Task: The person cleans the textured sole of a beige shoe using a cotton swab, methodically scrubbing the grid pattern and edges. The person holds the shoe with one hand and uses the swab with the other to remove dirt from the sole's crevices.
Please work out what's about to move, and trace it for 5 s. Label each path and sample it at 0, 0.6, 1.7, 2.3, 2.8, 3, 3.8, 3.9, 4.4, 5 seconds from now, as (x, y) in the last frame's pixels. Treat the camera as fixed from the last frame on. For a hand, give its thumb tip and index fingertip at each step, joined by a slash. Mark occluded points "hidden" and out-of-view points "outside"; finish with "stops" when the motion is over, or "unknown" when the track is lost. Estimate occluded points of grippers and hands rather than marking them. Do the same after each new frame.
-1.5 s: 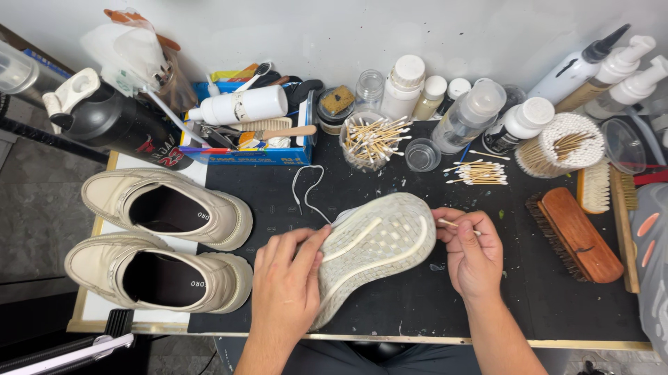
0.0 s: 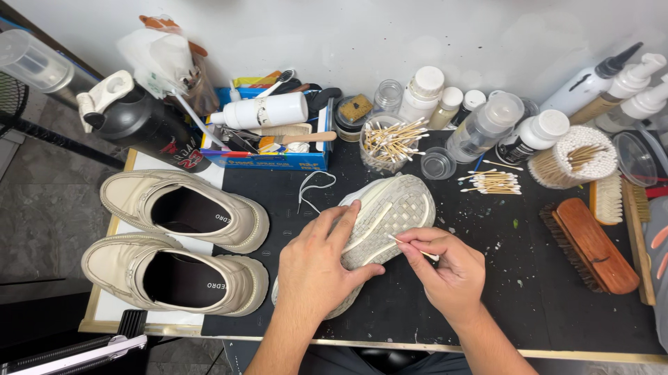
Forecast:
wooden cotton swab: (413, 248) (400, 242) (398, 243) (402, 241) (410, 236) (410, 239) (401, 251) (403, 254) (400, 253) (399, 247)
right hand: (407, 247)/(416, 246) (388, 239)/(404, 241) (388, 241)/(401, 241) (394, 239)/(407, 240) (398, 235)/(409, 237) (398, 238)/(407, 238) (389, 250)/(406, 254) (389, 251)/(405, 255) (385, 247)/(402, 250) (389, 244)/(403, 245)

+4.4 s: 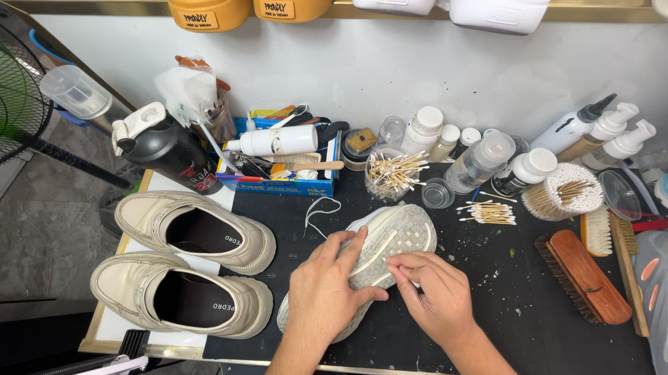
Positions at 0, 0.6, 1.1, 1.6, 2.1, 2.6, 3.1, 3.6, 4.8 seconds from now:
beige sneaker with textured sole: (361, 270) (360, 269) (361, 268) (365, 267) (367, 270) (376, 275) (372, 276) (368, 276) (360, 276)
wooden cotton swab: (405, 276) (405, 270) (411, 264) (467, 258) hidden hidden hidden hidden hidden
wooden cotton swab: hidden hidden hidden hidden hidden hidden (474, 215) (452, 201) (405, 237)
right hand: (391, 270)/(408, 273) (395, 267)/(408, 269) (401, 264)/(409, 265) (459, 257)/(468, 257) (423, 183)/(436, 157) (473, 231)/(473, 216) (466, 217)/(464, 208) (441, 195)/(442, 187) (401, 241)/(402, 217)

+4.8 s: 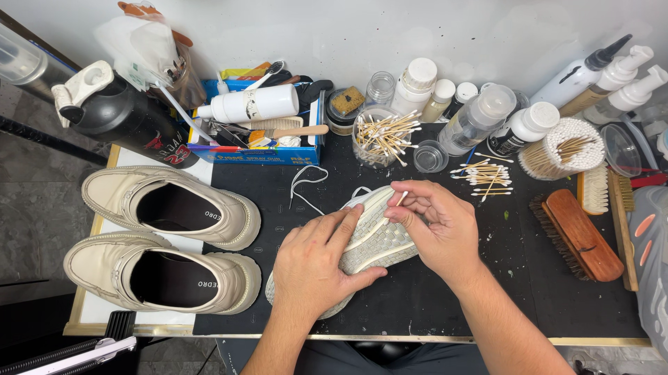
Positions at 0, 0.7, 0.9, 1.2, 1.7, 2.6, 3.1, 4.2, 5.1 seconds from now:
wooden cotton swab: (397, 206) (398, 205) (393, 211) (395, 207) (391, 215) (397, 225) (398, 228) (396, 230) (396, 234)
right hand: (392, 211)/(393, 186) (390, 209)/(395, 188) (387, 213)/(389, 192) (389, 211)/(390, 191) (385, 218)/(386, 200) (395, 229)/(387, 225) (391, 228)/(388, 226) (387, 230)/(386, 230) (383, 230)/(385, 227)

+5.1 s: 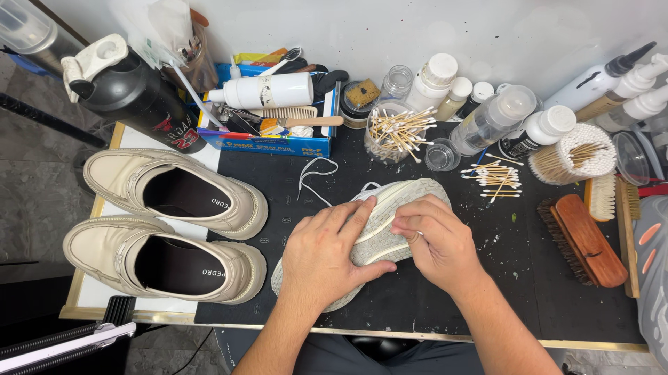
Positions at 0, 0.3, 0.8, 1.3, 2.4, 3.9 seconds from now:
wooden cotton swab: (410, 230) (410, 229) (427, 241) (421, 229) (476, 175) (413, 233)
right hand: (396, 226)/(400, 223) (399, 226)/(404, 223) (408, 236)/(413, 231) (409, 230)/(410, 229) (461, 174)/(465, 171) (418, 234)/(402, 231)

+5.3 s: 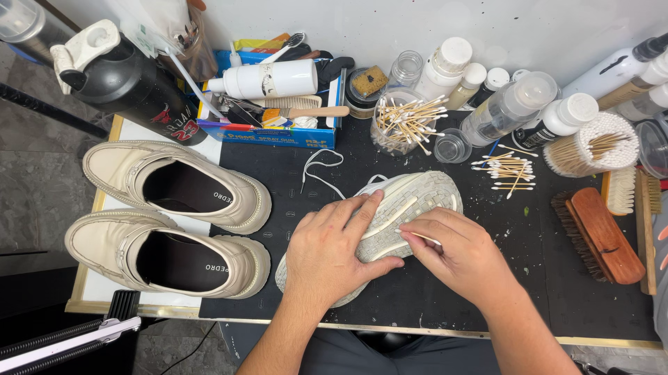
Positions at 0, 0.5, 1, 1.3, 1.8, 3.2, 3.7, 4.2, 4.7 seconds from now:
wooden cotton swab: (419, 236) (415, 234) (413, 238) (411, 239) (413, 236) (422, 231) (439, 243) (431, 250) (425, 245)
right hand: (408, 240)/(405, 227) (404, 235)/(402, 224) (401, 238)/(399, 227) (400, 239)/(399, 228) (400, 237)/(400, 224) (410, 234)/(408, 220) (424, 239)/(425, 230) (413, 249)/(415, 237) (408, 243)/(410, 234)

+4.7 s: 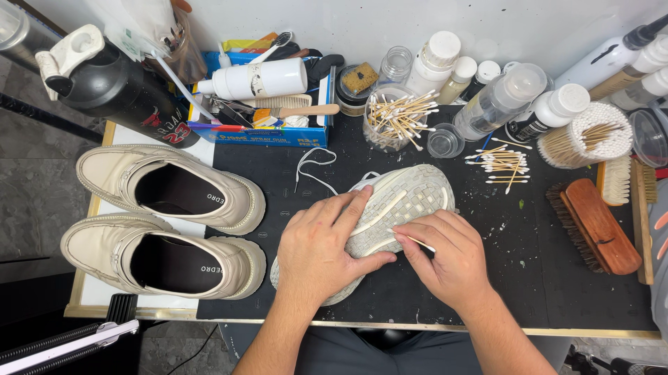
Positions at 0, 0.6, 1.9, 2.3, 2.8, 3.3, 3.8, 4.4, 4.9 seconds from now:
wooden cotton swab: (415, 241) (405, 245) (415, 227) (412, 228) (406, 225) (403, 227) (402, 230) (412, 240) (408, 240)

